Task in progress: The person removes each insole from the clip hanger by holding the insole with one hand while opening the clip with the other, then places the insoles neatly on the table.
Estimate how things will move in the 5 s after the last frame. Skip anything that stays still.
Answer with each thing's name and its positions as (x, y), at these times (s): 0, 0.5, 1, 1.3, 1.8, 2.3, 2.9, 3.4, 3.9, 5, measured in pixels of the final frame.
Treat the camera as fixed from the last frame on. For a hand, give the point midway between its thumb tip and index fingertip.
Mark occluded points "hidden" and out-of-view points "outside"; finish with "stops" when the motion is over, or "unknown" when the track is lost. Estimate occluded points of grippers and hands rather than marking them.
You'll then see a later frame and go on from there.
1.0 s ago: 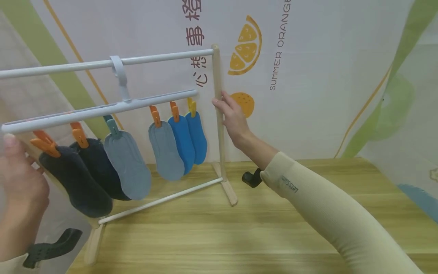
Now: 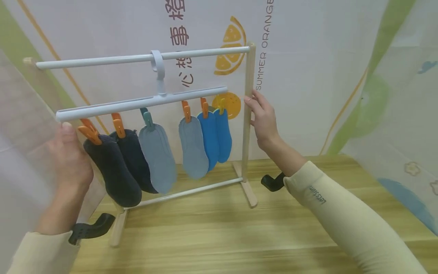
wooden drying rack with white rails: (161, 128) (195, 124) (212, 120) (220, 119) (226, 116) stops
pale blue hanger with colored clips: (160, 100) (191, 96) (212, 92) (219, 90) (226, 88) stops
dark gray plush insole: (115, 172) (145, 164) (168, 154) (171, 149) (180, 145) (177, 139) (180, 139) (177, 137) (180, 137) (181, 134)
dark gray plush insole: (136, 161) (164, 155) (184, 148) (187, 144) (195, 141) (192, 137) (194, 137) (192, 135) stops
left hand: (67, 132) (110, 121) (133, 114) (142, 112) (151, 101) (152, 102) (150, 103) (151, 105) (149, 105) (149, 114)
right hand: (245, 93) (272, 90) (292, 88) (300, 87) (304, 85) (304, 88) (304, 91) (305, 98) (305, 103) (304, 111)

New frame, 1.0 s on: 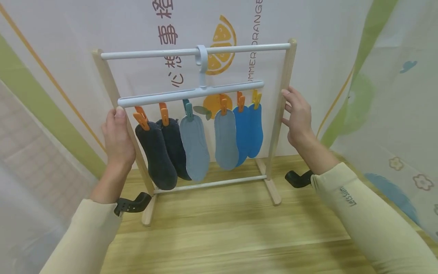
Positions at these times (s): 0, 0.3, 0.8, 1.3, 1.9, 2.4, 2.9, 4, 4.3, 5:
wooden drying rack with white rails: (202, 120) (210, 119) (216, 116) stops
pale blue hanger with colored clips: (202, 92) (209, 90) (216, 88) stops
dark gray plush insole: (157, 156) (160, 151) (170, 146) (167, 140) (169, 140) (167, 138) (170, 138) stops
dark gray plush insole: (174, 149) (178, 146) (186, 142) (183, 138) (185, 138) (183, 136) stops
left hand: (120, 115) (130, 113) (139, 102) (140, 102) (138, 104) (140, 105) (137, 106) (137, 115) (147, 124) (163, 142)
right hand: (282, 87) (290, 86) (294, 85) (294, 87) (294, 91) (295, 98) (295, 102) (294, 110) (290, 120) (262, 146)

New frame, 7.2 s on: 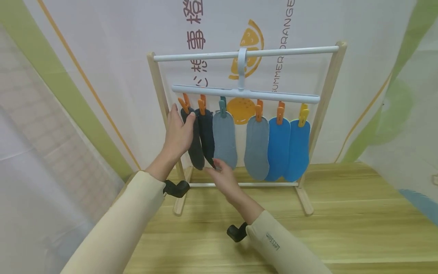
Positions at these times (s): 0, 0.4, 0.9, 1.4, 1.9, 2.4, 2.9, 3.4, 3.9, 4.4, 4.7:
dark gray plush insole: (195, 141) (195, 141) (191, 140) (192, 144) (195, 149) (197, 158) (199, 162) (203, 165) (204, 167) (212, 185) (208, 211)
left hand: (180, 107) (177, 100) (174, 100) (173, 101) (173, 100) (176, 98) (179, 100) (182, 102) stops
right hand: (205, 163) (198, 164) (190, 166) (193, 167) (199, 173) (206, 180) (207, 187) (210, 187) (212, 191) (218, 207) (215, 226)

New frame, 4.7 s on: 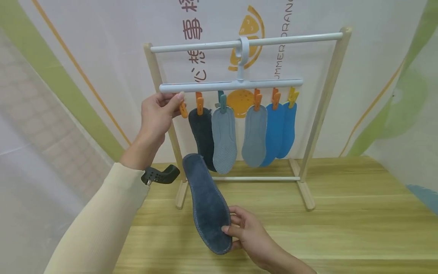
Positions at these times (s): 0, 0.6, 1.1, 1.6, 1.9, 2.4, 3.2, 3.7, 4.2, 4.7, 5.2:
dark gray plush insole: (208, 205) (206, 214) (203, 216) (203, 218) stops
right hand: (217, 220) (211, 228) (207, 228) (205, 229) (204, 232) (204, 228) (206, 210) (200, 176) (209, 167) (219, 161) (224, 159)

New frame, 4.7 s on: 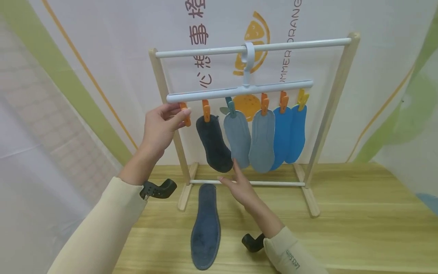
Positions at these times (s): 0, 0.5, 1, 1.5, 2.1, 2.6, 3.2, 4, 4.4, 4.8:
dark gray plush insole: (214, 144) (214, 144) (213, 151) (213, 156) (211, 157) (205, 157) (213, 158) stops
left hand: (184, 107) (185, 108) (186, 109) (187, 107) (190, 114) (192, 102) (200, 116) (185, 104) (194, 99) (200, 95)
right hand: (223, 167) (228, 165) (227, 165) (219, 175) (217, 177) stops

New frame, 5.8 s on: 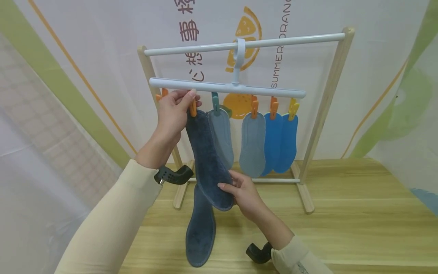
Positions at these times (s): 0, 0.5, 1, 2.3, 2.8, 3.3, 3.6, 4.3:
dark gray plush insole: (209, 162) (217, 181) (222, 207) (227, 222) (222, 222) (215, 222) stops
left hand: (191, 91) (192, 91) (193, 92) (197, 96) stops
right hand: (214, 179) (221, 196) (225, 218) (229, 229) (220, 228) (211, 227) (208, 227) (221, 216)

